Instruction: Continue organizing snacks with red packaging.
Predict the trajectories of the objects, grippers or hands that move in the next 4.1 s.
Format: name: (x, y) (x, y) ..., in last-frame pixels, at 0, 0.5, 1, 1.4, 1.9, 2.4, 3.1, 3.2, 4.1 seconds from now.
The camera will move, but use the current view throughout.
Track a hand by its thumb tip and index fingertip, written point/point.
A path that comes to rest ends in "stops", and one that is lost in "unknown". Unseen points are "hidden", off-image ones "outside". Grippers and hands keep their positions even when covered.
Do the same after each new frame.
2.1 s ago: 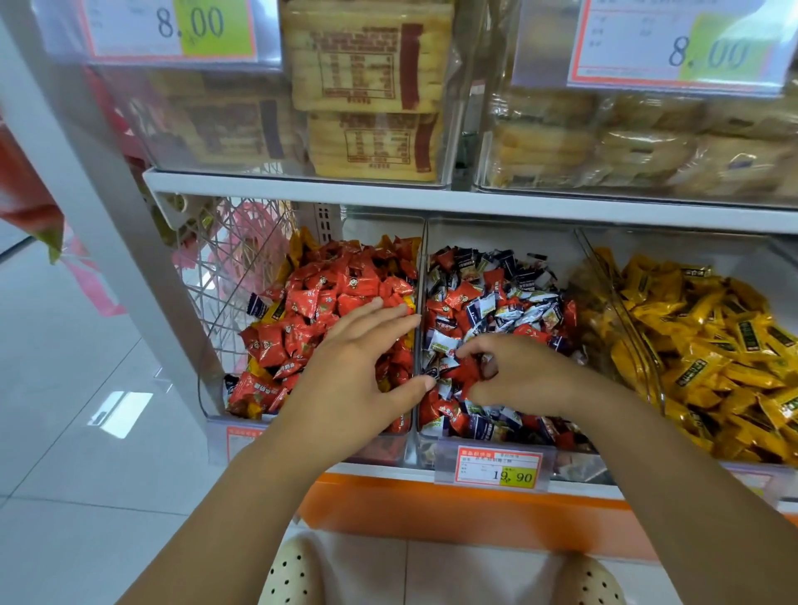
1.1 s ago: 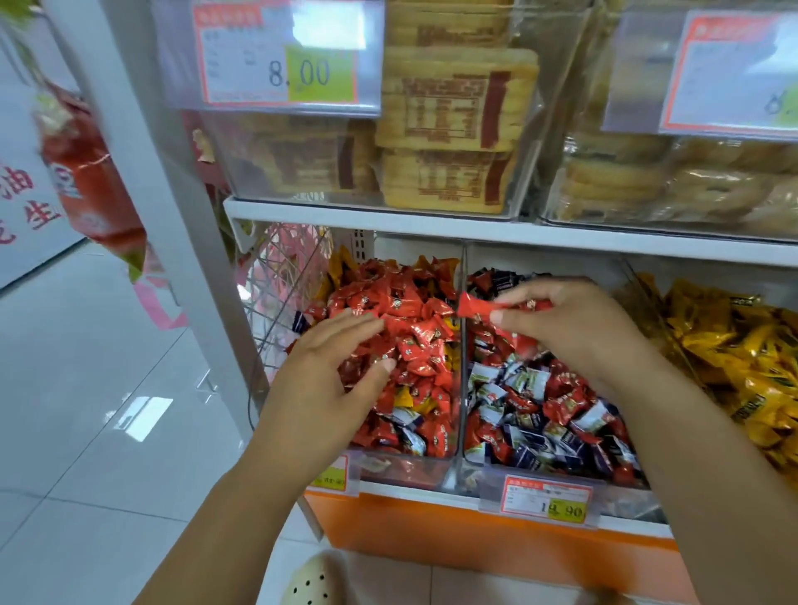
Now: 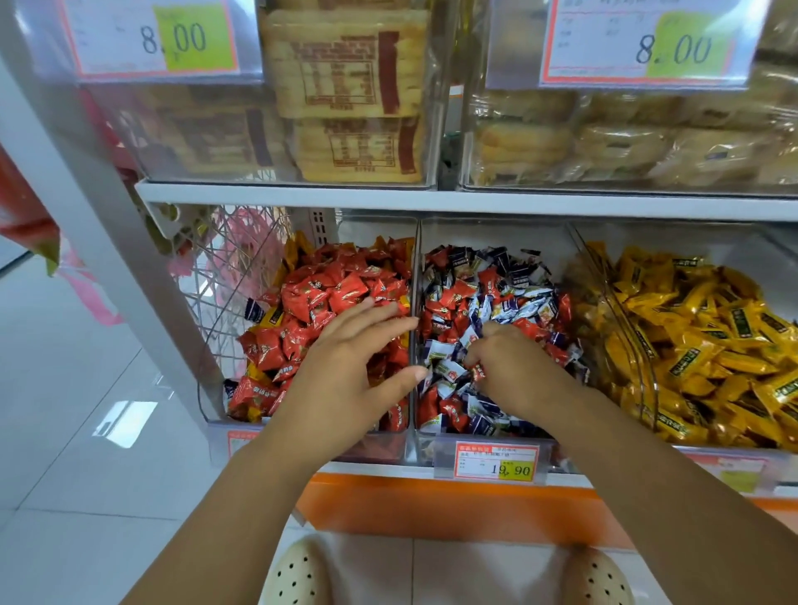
red wrapped candy: hidden (442, 399) (441, 395) (385, 282) (364, 300) hidden hidden hidden hidden
blue and white wrapped candy: hidden hidden hidden (389, 262) (340, 284) (349, 290) hidden hidden hidden
left hand: (429, 369)/(426, 309) (426, 371)/(425, 311) (385, 335)/(385, 291) (338, 319)/(344, 285) (338, 318)/(317, 264) (347, 331)/(335, 292) (426, 370)/(414, 303) stops
right hand: (485, 370)/(463, 356) (442, 404)/(424, 386) (442, 376)/(432, 381) (399, 270)/(384, 267) (380, 294)/(356, 237) (348, 297)/(345, 270) (447, 408)/(426, 372) (451, 417)/(419, 369) (447, 413)/(433, 400)

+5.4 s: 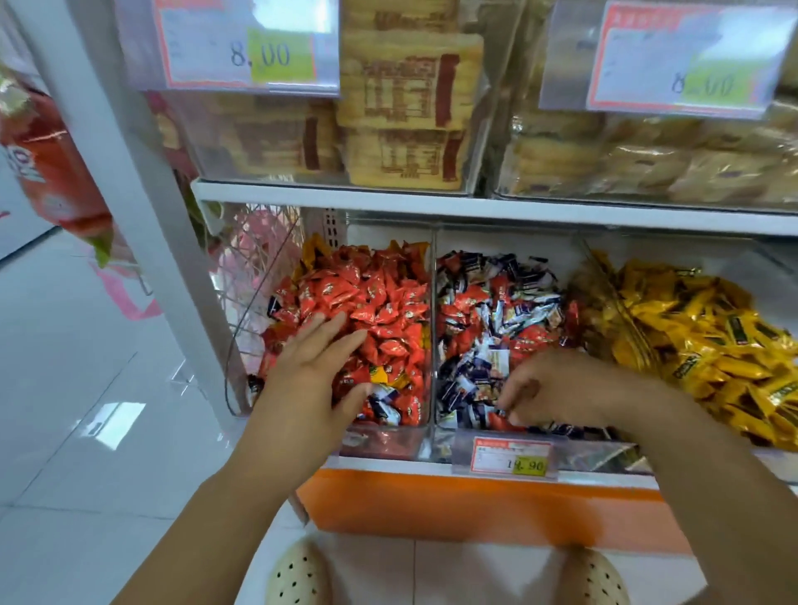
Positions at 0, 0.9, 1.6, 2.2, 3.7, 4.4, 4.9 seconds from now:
red wrapped candy: (501, 422) (485, 323) (467, 309) (412, 286) hidden hidden hidden
red wrapped candy: hidden hidden hidden hidden (458, 310) (457, 333) (407, 239)
left hand: (372, 383)/(367, 322) (445, 344)/(431, 290) (450, 342)/(433, 285) (344, 319)/(330, 276) (393, 322)/(385, 323) (452, 355)/(440, 304) (371, 333)/(354, 282)
right hand: (503, 412)/(490, 408) (491, 313)/(491, 321) (457, 335)/(447, 321) (403, 294)/(382, 268) (456, 255)/(444, 251) (440, 343)/(432, 314) (393, 249)/(396, 229)

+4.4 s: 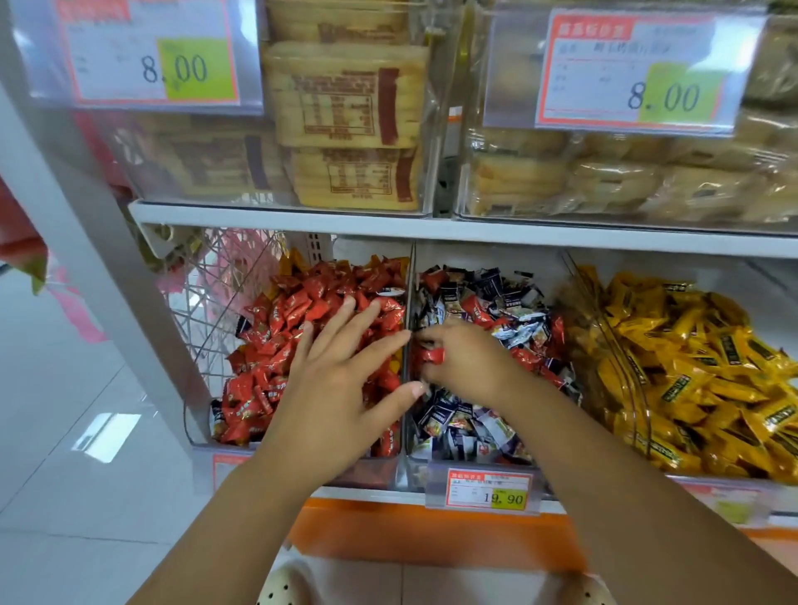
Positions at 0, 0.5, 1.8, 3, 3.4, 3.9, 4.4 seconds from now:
red wrapped candy: (430, 355) (366, 261) hidden hidden hidden hidden hidden
left hand: (420, 383)/(412, 326) (335, 358)/(322, 303) (457, 384)/(448, 325) (310, 334)/(309, 289) (309, 324)/(303, 281) (406, 351)/(398, 296) (426, 383)/(430, 328)
right hand: (418, 364)/(411, 332) (362, 267)/(367, 246) (486, 363)/(480, 340) (319, 324)/(317, 277) (312, 316)/(312, 275) (507, 334)/(481, 329) (510, 396)/(470, 383)

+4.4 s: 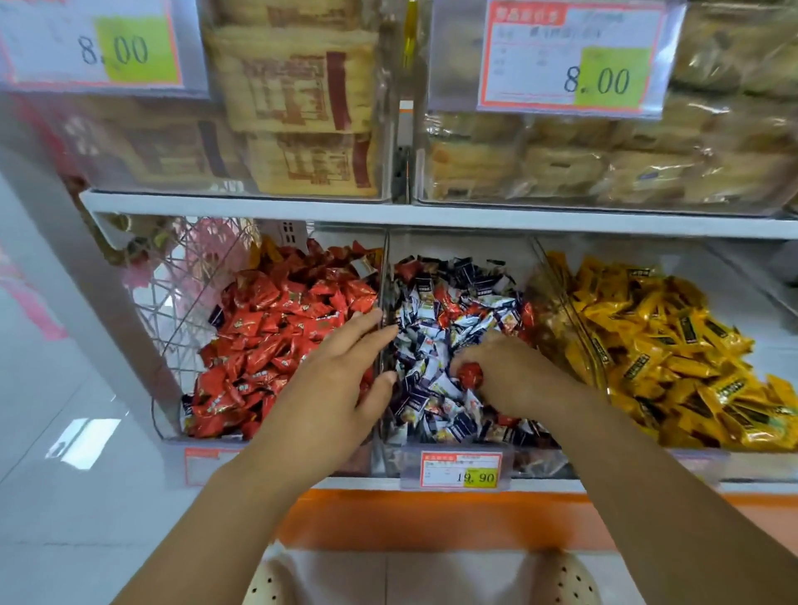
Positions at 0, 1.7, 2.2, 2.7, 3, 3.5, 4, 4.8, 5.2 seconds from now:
red wrapped candy: hidden (495, 410) (456, 371) (432, 379) (435, 381) (415, 342) (404, 327) (376, 329) (358, 328)
bunch of red wrapped candies: hidden hidden (521, 407) (521, 407) (512, 385) (496, 345) (496, 350) (459, 389) (485, 395)
left hand: (396, 369)/(400, 315) (399, 386)/(403, 324) (457, 391)/(457, 364) (432, 392)/(443, 360) (435, 394)/(444, 367) (415, 354)/(423, 326) (410, 339)/(418, 317) (383, 341)/(390, 317) (365, 339)/(372, 316)
right hand: (483, 381)/(444, 370) (488, 399)/(483, 399) (482, 359)/(470, 351) (541, 422)/(503, 394) (524, 439)/(483, 381) (479, 370)/(471, 306) (480, 362)/(465, 327) (431, 403)/(433, 372) (454, 389)/(448, 367)

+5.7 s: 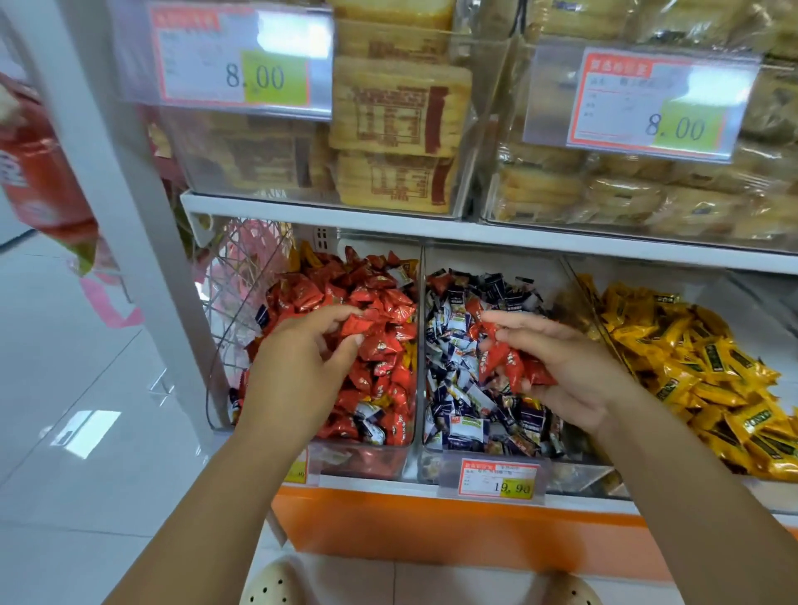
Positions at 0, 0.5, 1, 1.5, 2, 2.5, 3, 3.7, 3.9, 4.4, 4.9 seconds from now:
red wrapped candy: hidden hidden (480, 316) (480, 316) (485, 335) (505, 327) (500, 341) (457, 325) (432, 320) hidden hidden
red wrapped candy: hidden hidden hidden hidden hidden (505, 378) (505, 378) (482, 397) (485, 396) hidden hidden
left hand: (357, 333)/(363, 305) (325, 321)/(315, 285) (365, 314)/(358, 273) (444, 365)/(436, 310) (445, 371)/(436, 314) (448, 368)/(441, 310) (510, 369)/(491, 286) (446, 340)/(460, 307) (427, 332)/(435, 309) (332, 321)/(336, 272) (318, 326)/(329, 279)
right hand: (493, 336)/(478, 315) (324, 301)/(320, 280) (504, 292)/(476, 276) (476, 329)/(471, 289) (471, 346)/(470, 326) (493, 336)/(483, 316) (490, 364)/(470, 317) (479, 399)/(472, 378) (477, 388)/(473, 382) (431, 280)/(422, 270) (442, 296)/(439, 285)

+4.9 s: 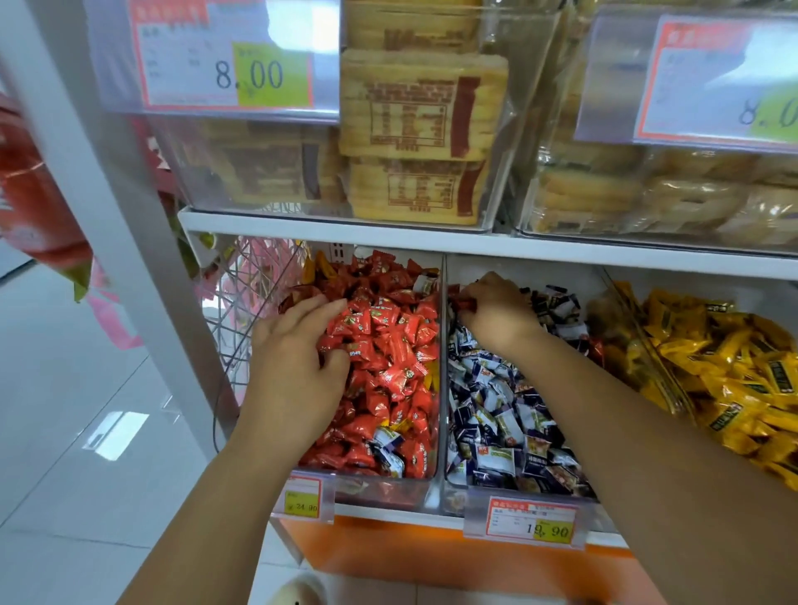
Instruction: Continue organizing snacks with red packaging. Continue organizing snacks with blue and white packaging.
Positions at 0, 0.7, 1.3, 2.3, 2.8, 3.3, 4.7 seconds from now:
red wrapped candy: (459, 299) (460, 300) (451, 264) hidden hidden hidden hidden
bunch of red wrapped candies: hidden hidden (491, 323) (467, 306) (521, 302) hidden hidden
left hand: (331, 345)/(343, 294) (370, 347)/(370, 302) (372, 350)/(366, 302) (411, 361)/(413, 308) (403, 360)/(403, 308) (390, 365)/(355, 292) (478, 418)/(468, 336)
right hand: (464, 307)/(461, 295) (454, 304)/(461, 312) (437, 267)/(444, 285) (473, 314)/(476, 322) (508, 317)/(492, 288) (471, 250)/(475, 261) (489, 423)/(477, 379)

